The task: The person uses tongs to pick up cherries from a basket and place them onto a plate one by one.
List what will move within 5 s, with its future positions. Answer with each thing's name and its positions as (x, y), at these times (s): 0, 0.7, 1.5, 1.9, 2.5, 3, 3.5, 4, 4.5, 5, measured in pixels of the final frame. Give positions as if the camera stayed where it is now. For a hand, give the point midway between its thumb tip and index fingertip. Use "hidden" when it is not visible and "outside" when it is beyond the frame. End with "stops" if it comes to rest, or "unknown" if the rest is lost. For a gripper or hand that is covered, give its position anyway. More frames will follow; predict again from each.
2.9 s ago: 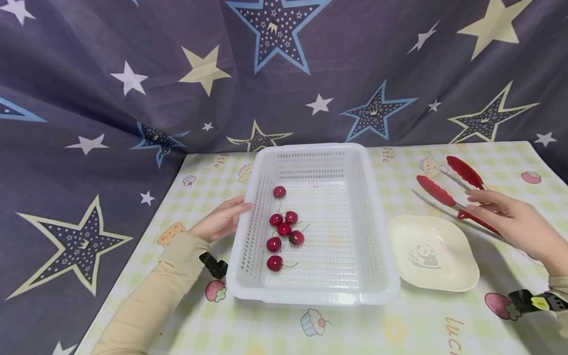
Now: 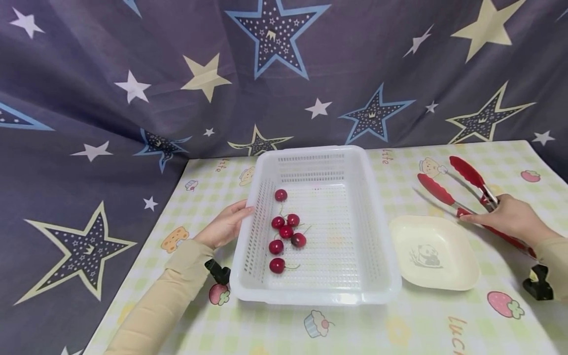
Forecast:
red-tipped metal tongs: (477, 203) (477, 203) (482, 192) (475, 183) (458, 168) (422, 166) (370, 182) (340, 206) (344, 208) (338, 210)
right hand: (469, 214) (471, 219) (473, 204) (471, 194) (451, 175) (420, 170) (364, 182) (336, 202) (336, 208) (331, 211)

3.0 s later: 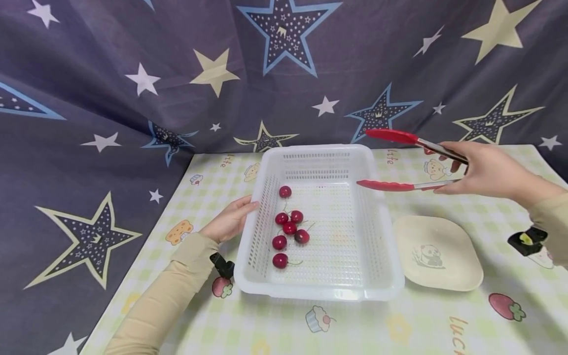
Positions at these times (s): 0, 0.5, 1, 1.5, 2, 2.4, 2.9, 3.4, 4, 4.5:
red-tipped metal tongs: (430, 167) (378, 181) (347, 203) (350, 206) (344, 208) (339, 207) (338, 210) (339, 209) (344, 204) (353, 196)
red cherry with dark spot: (302, 237) (302, 237) (302, 237) (302, 237) (302, 237) (302, 237) (308, 239) (306, 237) (309, 233) (314, 223)
red cherry: (289, 228) (289, 228) (289, 228) (289, 228) (289, 228) (291, 232) (294, 244) (294, 246) (295, 247) (296, 254)
right hand: (427, 171) (371, 181) (342, 200) (341, 206) (337, 209) (335, 208) (335, 211) (336, 211) (340, 206) (348, 198)

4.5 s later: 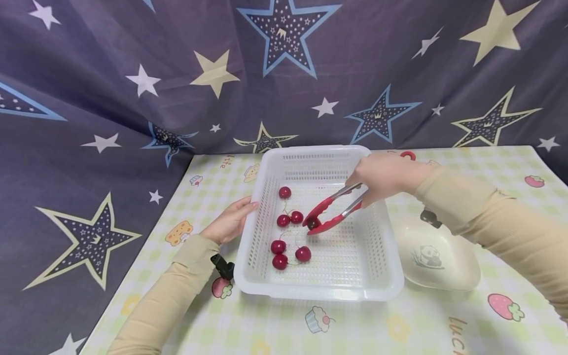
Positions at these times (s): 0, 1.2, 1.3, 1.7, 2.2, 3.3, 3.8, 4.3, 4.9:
red-tipped metal tongs: (352, 196) (402, 179) (411, 177) (438, 184) (458, 190) (478, 218) (470, 221) (467, 226) (467, 231)
red cherry with dark spot: (313, 224) (351, 192) (358, 190) (382, 194) (401, 196) (428, 227) (420, 229) (416, 232) (416, 235)
right hand: (348, 199) (402, 181) (413, 180) (441, 187) (462, 192) (484, 219) (474, 222) (469, 227) (470, 232)

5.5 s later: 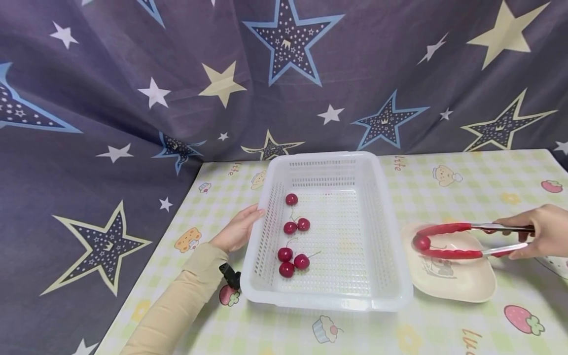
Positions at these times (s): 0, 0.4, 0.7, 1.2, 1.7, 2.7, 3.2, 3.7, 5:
red-tipped metal tongs: (486, 240) (494, 236) (494, 236) (497, 225) (490, 202) (398, 178) (369, 182) (351, 194) (343, 200)
right hand: (489, 240) (499, 237) (497, 237) (499, 227) (492, 204) (396, 181) (365, 181) (346, 193) (338, 203)

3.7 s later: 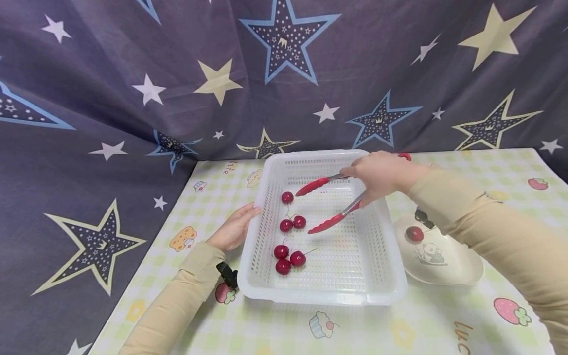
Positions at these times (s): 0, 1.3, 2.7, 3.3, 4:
red-tipped metal tongs: (347, 191) (339, 197) (366, 187) (394, 188) (427, 192)
red cherry: (299, 222) (301, 222) (311, 198) (336, 191) (366, 187)
right hand: (342, 191) (334, 201) (365, 187) (396, 190) (429, 195)

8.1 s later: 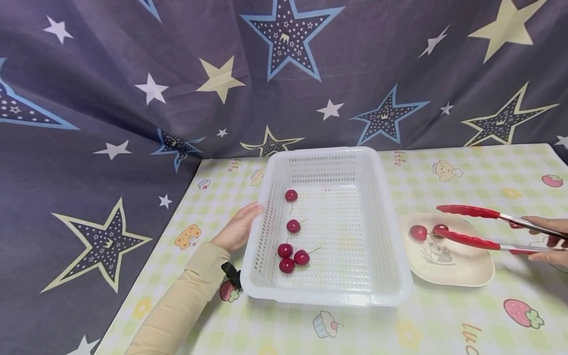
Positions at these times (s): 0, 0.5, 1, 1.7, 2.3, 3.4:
red-tipped metal tongs: (508, 233) (505, 224) (495, 209) (447, 192) (401, 182) (348, 182)
right hand: (512, 237) (513, 226) (499, 211) (451, 194) (400, 183) (341, 181)

